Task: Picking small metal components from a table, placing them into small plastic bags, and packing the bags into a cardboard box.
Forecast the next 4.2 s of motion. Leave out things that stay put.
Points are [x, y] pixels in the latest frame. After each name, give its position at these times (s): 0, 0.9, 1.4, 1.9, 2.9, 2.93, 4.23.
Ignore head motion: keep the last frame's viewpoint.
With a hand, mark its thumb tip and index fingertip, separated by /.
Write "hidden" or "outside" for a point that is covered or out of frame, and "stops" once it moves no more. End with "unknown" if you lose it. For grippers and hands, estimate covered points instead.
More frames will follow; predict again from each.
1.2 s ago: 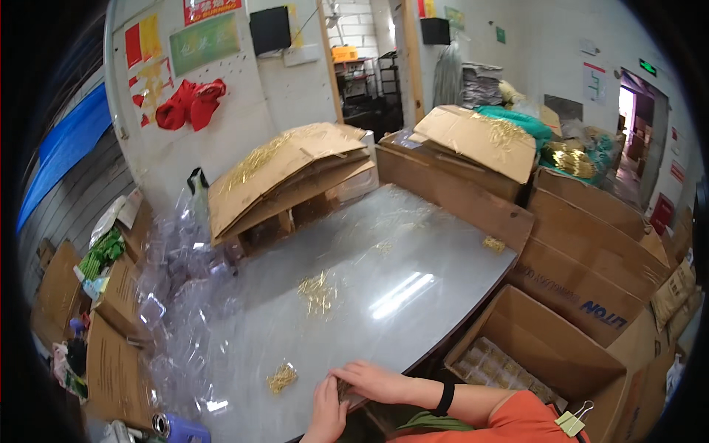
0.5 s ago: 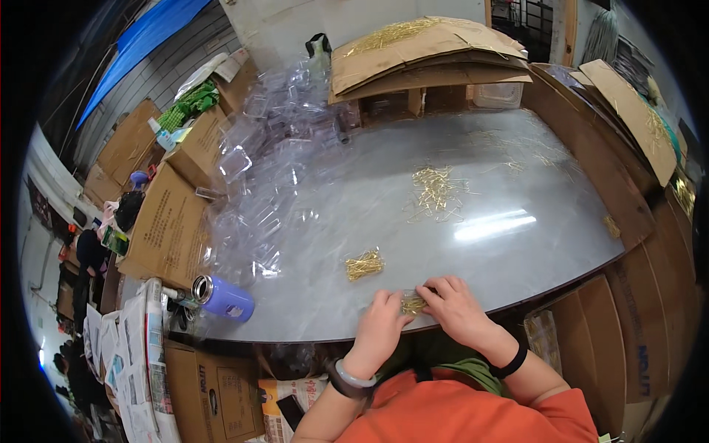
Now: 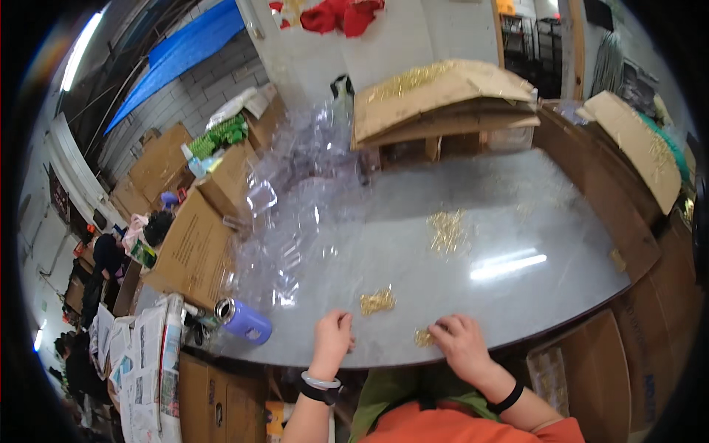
clear plastic box of gold pins: [377, 301] [417, 382] [411, 381] [406, 337] [419, 331] [419, 332] [412, 332]
left hand: [353, 319]/[354, 321] [400, 389]/[401, 392] [398, 387]/[397, 390] [404, 344]/[396, 323] [410, 348]/[406, 324] stops
right hand: [437, 342]/[431, 330] [435, 343]/[428, 329] [429, 382]/[416, 366] [419, 339]/[415, 323] [426, 347]/[431, 314] [427, 345]/[429, 314] [422, 356]/[425, 332]

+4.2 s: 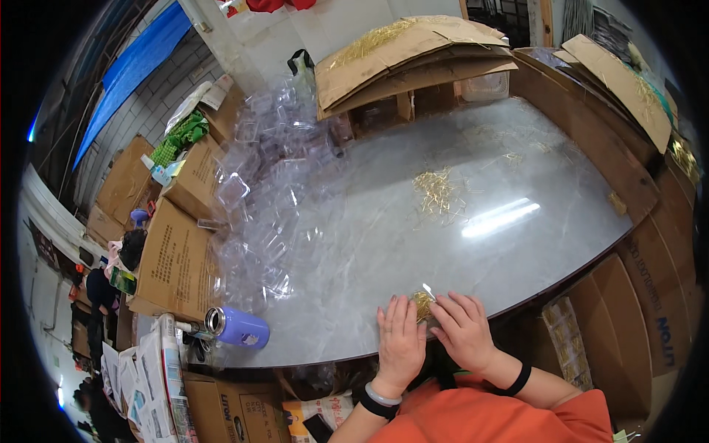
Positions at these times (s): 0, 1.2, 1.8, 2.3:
clear plastic box of gold pins: [421, 306] [481, 271] [600, 209] [608, 211]
left hand: [423, 325]/[413, 302] [437, 338]/[409, 300] [402, 326]/[376, 297] [419, 321]/[389, 296]
right hand: [435, 329]/[435, 302] [469, 288]/[484, 256] [587, 213]/[606, 201] [446, 226]/[443, 197]

